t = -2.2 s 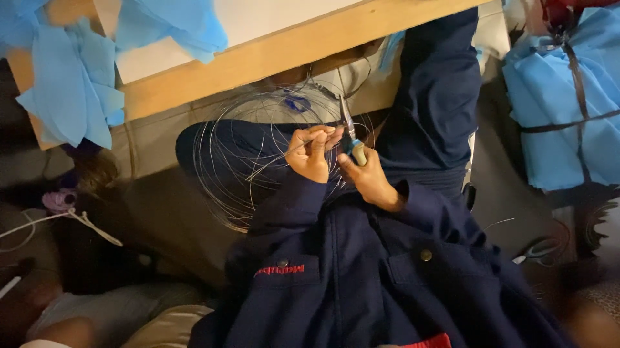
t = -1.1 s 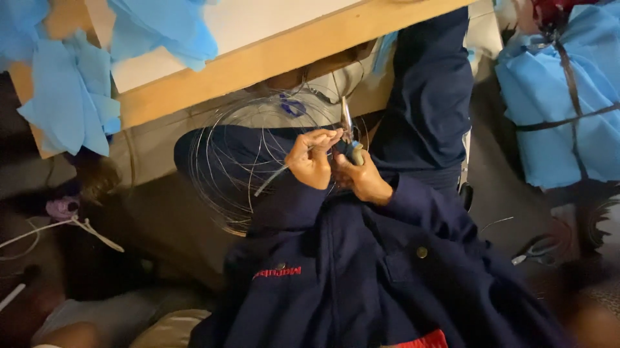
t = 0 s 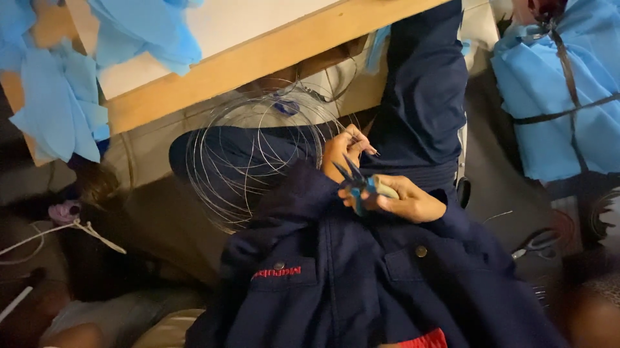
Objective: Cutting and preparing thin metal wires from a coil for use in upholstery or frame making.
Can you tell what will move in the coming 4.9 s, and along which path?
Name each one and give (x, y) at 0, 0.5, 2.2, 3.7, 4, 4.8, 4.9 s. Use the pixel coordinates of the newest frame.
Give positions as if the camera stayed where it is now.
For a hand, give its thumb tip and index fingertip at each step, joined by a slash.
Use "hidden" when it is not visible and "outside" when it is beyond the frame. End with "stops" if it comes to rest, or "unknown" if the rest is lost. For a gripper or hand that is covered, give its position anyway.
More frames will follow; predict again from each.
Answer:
blue-handled needle-nose pliers: (359, 187) (429, 118) (413, 132) stops
coil of thin silver wire: (262, 159) (262, 158) (255, 160) (249, 164) stops
left hand: (368, 139)/(366, 147) (367, 152)/(366, 155) (344, 133)/(350, 139) (341, 133)/(339, 147) (340, 134)/(340, 145) (339, 131)/(335, 146) (337, 129)/(336, 144)
right hand: (374, 197)/(357, 198) (414, 137)/(429, 129) unknown

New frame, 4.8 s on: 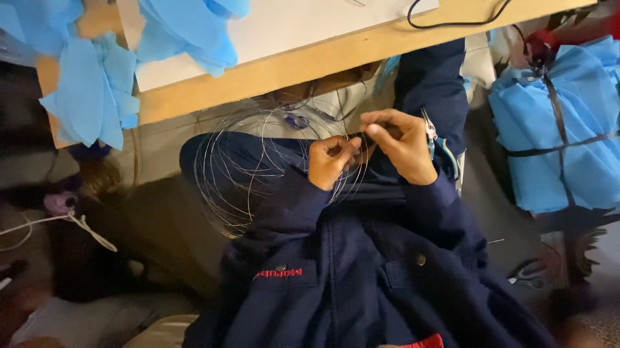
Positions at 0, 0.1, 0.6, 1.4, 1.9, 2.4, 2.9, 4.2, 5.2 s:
coil of thin silver wire: (271, 166) (271, 166) (280, 165) (275, 170) (277, 168) (273, 168) (272, 162) (283, 173) (280, 164)
left hand: (357, 142)/(351, 157) (355, 140)/(353, 154) (299, 138)/(308, 124) (314, 168)/(316, 153) (304, 159)/(311, 149) (293, 158)/(299, 147) (289, 164)/(290, 152) (298, 119)/(305, 118) (299, 134)/(299, 110)
right hand: (367, 125)/(365, 118) (362, 124)/(366, 122) (401, 91)/(406, 95) (411, 117)/(414, 116) (375, 136)/(380, 140) (343, 109)/(347, 104) (329, 89)/(331, 87) (434, 100)/(438, 88) (371, 95)/(378, 113)

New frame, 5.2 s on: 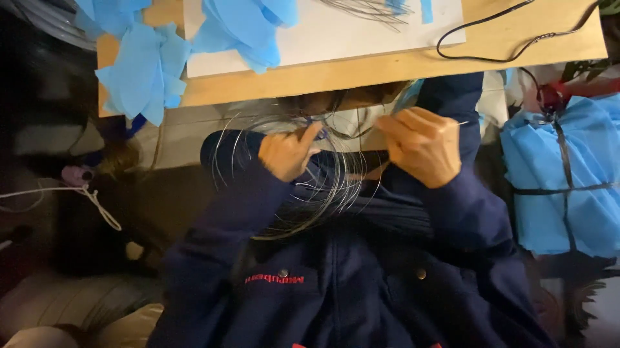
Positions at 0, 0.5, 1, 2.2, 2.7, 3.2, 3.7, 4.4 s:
coil of thin silver wire: (293, 172) (284, 172) (293, 169) (299, 153) (295, 149) (300, 150) (302, 163) (299, 160)
left hand: (312, 149)/(316, 126) (316, 150)/(320, 137) (346, 56)/(367, 46) (366, 48)/(374, 52) (346, 39)/(352, 46) (406, 12)/(409, 11) (422, 20)/(424, 17) (421, 24)/(421, 7)
right hand: (387, 116)/(391, 132) (450, 112)/(454, 111) (440, 120)/(436, 119) (404, 133)/(403, 120) (397, 129)/(396, 118) (487, 80)/(483, 59) (443, 52)/(437, 42) (441, 45)/(437, 39)

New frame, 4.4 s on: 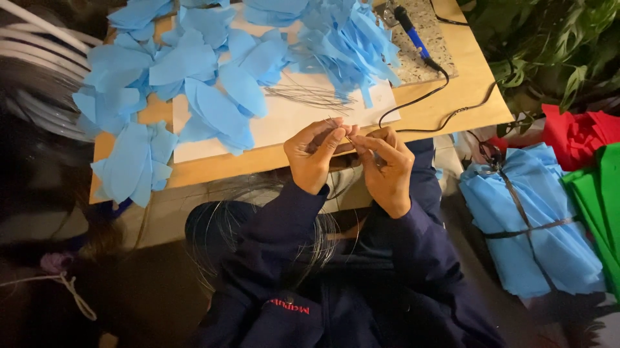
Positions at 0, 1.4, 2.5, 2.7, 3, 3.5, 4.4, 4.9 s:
blue-handled needle-nose pliers: (408, 226) (408, 226) (408, 226) (408, 226) (411, 221) (413, 231) (347, 218) (343, 219)
coil of thin silver wire: (263, 237) (265, 239) (270, 238) (273, 241) (275, 241) (276, 246) (274, 244) (271, 243)
left hand: (341, 130)/(339, 120) (316, 130)/(320, 127) (316, 181)/(320, 185) (317, 189)/(321, 192) (318, 194)/(320, 197) (316, 196)/(320, 199) (314, 201)/(317, 205) (306, 201)/(309, 204)
right hand: (357, 142)/(352, 139) (352, 157)/(349, 149) (358, 193)/(354, 190) (363, 201)/(356, 199) (401, 224)/(408, 216) (407, 240)/(415, 241) (342, 240)/(339, 231) (336, 241)/(335, 236)

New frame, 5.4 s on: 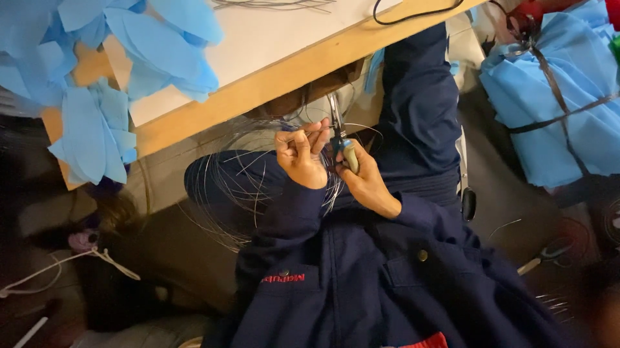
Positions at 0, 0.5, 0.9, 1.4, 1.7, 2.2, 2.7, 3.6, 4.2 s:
blue-handled needle-nose pliers: (342, 141) (344, 142) (349, 140) (352, 141) (358, 142) (383, 166) (418, 186) (430, 122) hidden
coil of thin silver wire: (263, 187) (266, 189) (268, 187) (270, 188) (276, 188) (273, 185) (274, 185) (264, 188) (253, 180)
short cut length of wire: hidden hidden hidden hidden (301, 158) (315, 132) (322, 133) (316, 130) (328, 110)
left hand: (295, 132)/(299, 134) (299, 132)/(301, 135) (305, 131)/(308, 133) (312, 135)/(315, 139) (326, 137)/(330, 144) (312, 126)/(317, 131) (315, 129)/(320, 131) (336, 126)/(338, 131) (359, 125)/(357, 127)
right hand: (336, 170)/(335, 165) (339, 167)/(340, 166) (325, 159)/(337, 157) (330, 158)/(339, 165) (341, 158)/(348, 166) (376, 187)/(383, 159) (421, 215)/(411, 208) (413, 144)/(437, 127) (330, 121)/(327, 111)

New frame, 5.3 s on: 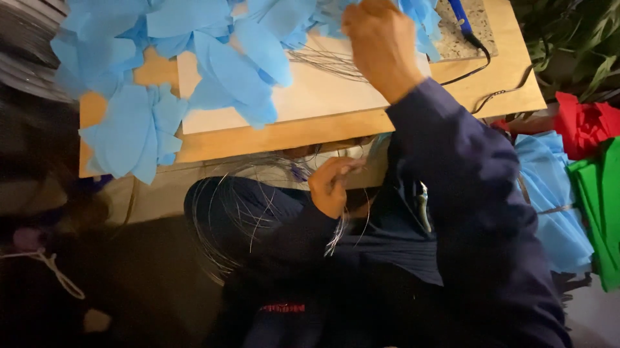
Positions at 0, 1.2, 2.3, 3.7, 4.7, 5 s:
coil of thin silver wire: (266, 213) (278, 221) (279, 220) (291, 225) stops
left hand: (344, 177)/(355, 161) (376, 137)/(377, 129) (370, 140)/(370, 137) (393, 136)/(391, 131) (397, 141)/(394, 138) (392, 140)/(390, 137)
right hand: (353, 28)/(349, 27) (389, 183)/(389, 181) (393, 179)/(392, 176) (405, 160)/(402, 152) (403, 163)/(399, 155) (402, 163)/(398, 155)

